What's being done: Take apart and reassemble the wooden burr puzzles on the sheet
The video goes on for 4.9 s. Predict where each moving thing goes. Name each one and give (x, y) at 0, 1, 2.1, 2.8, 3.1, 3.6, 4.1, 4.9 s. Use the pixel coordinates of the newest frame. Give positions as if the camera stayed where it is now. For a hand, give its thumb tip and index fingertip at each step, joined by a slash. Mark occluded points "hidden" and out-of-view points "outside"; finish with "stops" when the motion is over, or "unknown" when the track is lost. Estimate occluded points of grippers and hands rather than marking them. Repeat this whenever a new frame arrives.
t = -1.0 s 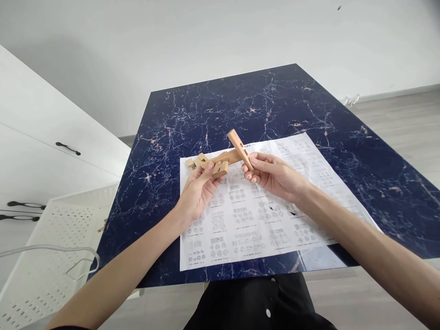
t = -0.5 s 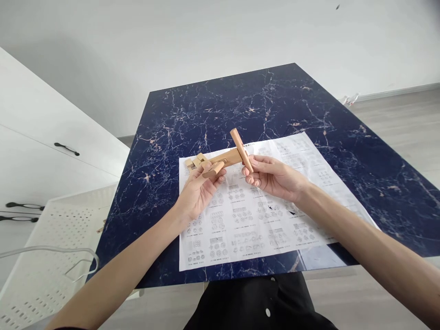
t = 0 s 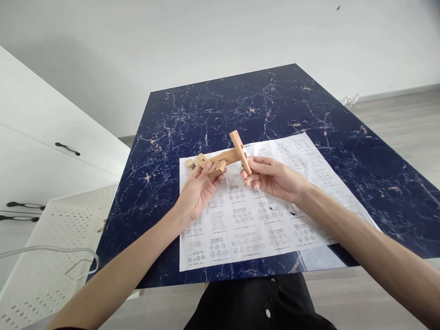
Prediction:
flat-slat wooden cross puzzle: (239, 153) (234, 168) (226, 189) (224, 191) (224, 191) (224, 191) (224, 189) (263, 145)
flat slotted wooden slat: (217, 170) (234, 189) (233, 207) (232, 205) (233, 205) (234, 201) (232, 199) hidden
left hand: (218, 163)/(215, 160) (223, 173)/(232, 178) (242, 225)/(240, 189) (244, 224)/(242, 175) (250, 222)/(241, 176) (253, 214)/(235, 167) (247, 211)/(224, 175) (240, 190)/(229, 167)
right hand: (247, 164)/(245, 168) (244, 166)/(244, 174) (239, 184)/(229, 185) (235, 187)/(226, 185) (235, 186)/(228, 181) (235, 186)/(237, 188) (236, 186)/(238, 189) (277, 135)/(282, 142)

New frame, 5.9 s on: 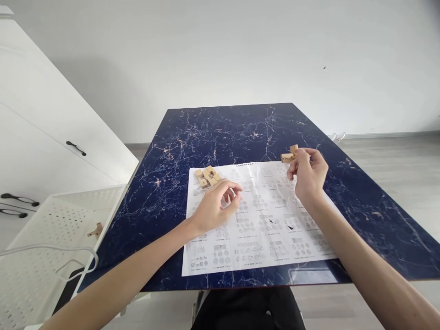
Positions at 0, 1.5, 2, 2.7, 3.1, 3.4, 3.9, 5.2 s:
notched wooden block marked 1: (212, 176) (226, 179) (245, 201) (246, 203) (246, 201) (246, 201) (249, 197) (257, 194)
notched wooden block marked 2: (208, 177) (220, 180) (238, 199) (234, 202) stops
notched wooden block marked 3: (201, 179) (213, 183) (231, 204) (228, 202) (228, 199) (227, 192) (223, 183) (246, 174)
left hand: (241, 197)/(243, 195) (232, 192)/(222, 166) (251, 221)/(247, 184) (244, 225)/(239, 188) (238, 219)/(233, 192) (237, 214)/(233, 186) (236, 199)/(232, 174) (238, 212)/(234, 197)
right hand: (297, 147)/(299, 155) (249, 184)/(251, 189) (248, 183)/(249, 189) (242, 192)/(243, 192) (241, 193)/(241, 193) (242, 198)/(240, 193) (247, 193)/(243, 189) (252, 188)/(243, 184)

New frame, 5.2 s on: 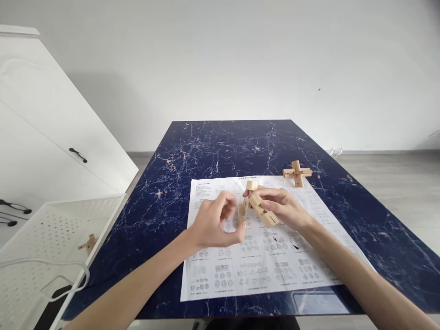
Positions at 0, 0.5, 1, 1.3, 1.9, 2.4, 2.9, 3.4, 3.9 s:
notched wooden block marked 1: (263, 210) (246, 207) (234, 195) (235, 195) (239, 195) (239, 195) (241, 196) (245, 206) (244, 209)
notched wooden block marked 3: (251, 188) (248, 187) (251, 185) (254, 193) (248, 197) (245, 198) (241, 199) (243, 198) (243, 203)
left hand: (243, 228)/(239, 212) (255, 213)/(254, 219) (244, 197)/(246, 200) (245, 198)/(245, 201) (249, 203)/(247, 191) (249, 206)/(238, 182) (251, 209)/(242, 186) (246, 201)/(246, 196) (243, 202)/(247, 203)
right hand: (258, 204)/(248, 198) (246, 205)/(238, 196) (254, 191)/(252, 189) (253, 191)/(247, 179) (249, 195)/(243, 193) (246, 199)/(243, 201) (245, 199)/(249, 202) (248, 199)/(251, 203) (249, 204)/(256, 214)

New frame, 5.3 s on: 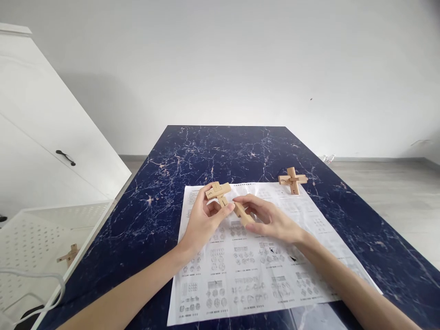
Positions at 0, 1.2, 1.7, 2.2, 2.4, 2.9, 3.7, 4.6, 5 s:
notched wooden block marked 1: (219, 194) (225, 203) (223, 203) (230, 211) (231, 212) (234, 215) (234, 216) (236, 223) (233, 223)
notched wooden block marked 2: (243, 214) (244, 201) (240, 203) (251, 205) (250, 206) (250, 210) (247, 211) (241, 212) (239, 212)
notched wooden block marked 3: (218, 191) (225, 196) (222, 194) (232, 202) (233, 204) (235, 207) (235, 207) (230, 211) (226, 215)
left hand: (235, 202)/(221, 184) (241, 212)/(227, 190) (238, 210)/(224, 188) (244, 221)/(235, 196) (245, 222)/(238, 198) (244, 228)/(241, 199) (245, 227)/(241, 198) (250, 244)/(244, 204) (247, 241)/(241, 201)
right hand: (242, 228)/(233, 203) (249, 191)/(239, 195) (243, 196)/(232, 202) (252, 202)/(244, 217) (248, 209)/(237, 214) (245, 216)/(233, 213) (239, 221)/(230, 214) (242, 219)/(250, 225) (241, 205)/(255, 229)

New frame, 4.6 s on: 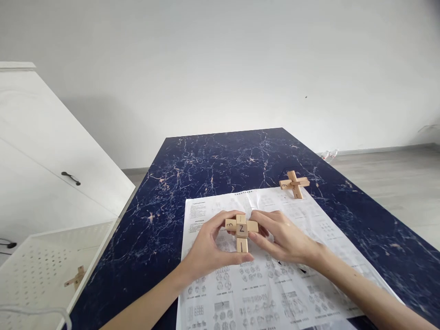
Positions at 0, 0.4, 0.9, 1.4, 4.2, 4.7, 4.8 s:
notched wooden block marked 1: (241, 234) (238, 233) (280, 210) (308, 207) stops
left hand: (255, 261)/(246, 216) (252, 257)/(242, 215) (211, 205)/(211, 209) (199, 202)/(185, 220) unknown
right hand: (246, 234)/(254, 238) (242, 220)/(259, 243) (283, 208)/(282, 228) (298, 204)/(297, 220) unknown

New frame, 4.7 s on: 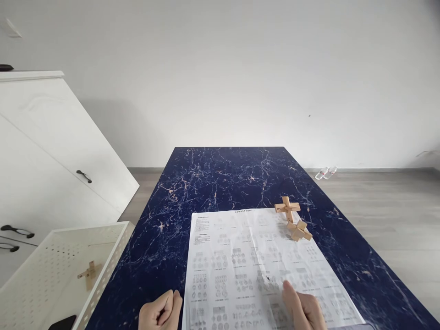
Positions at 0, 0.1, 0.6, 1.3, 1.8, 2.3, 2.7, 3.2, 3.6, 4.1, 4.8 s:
flat-slat wooden cross puzzle: (287, 208) (287, 208) (287, 208) (287, 208) (287, 208) (287, 208) (287, 208) (287, 208) (289, 209) (283, 207) (222, 235)

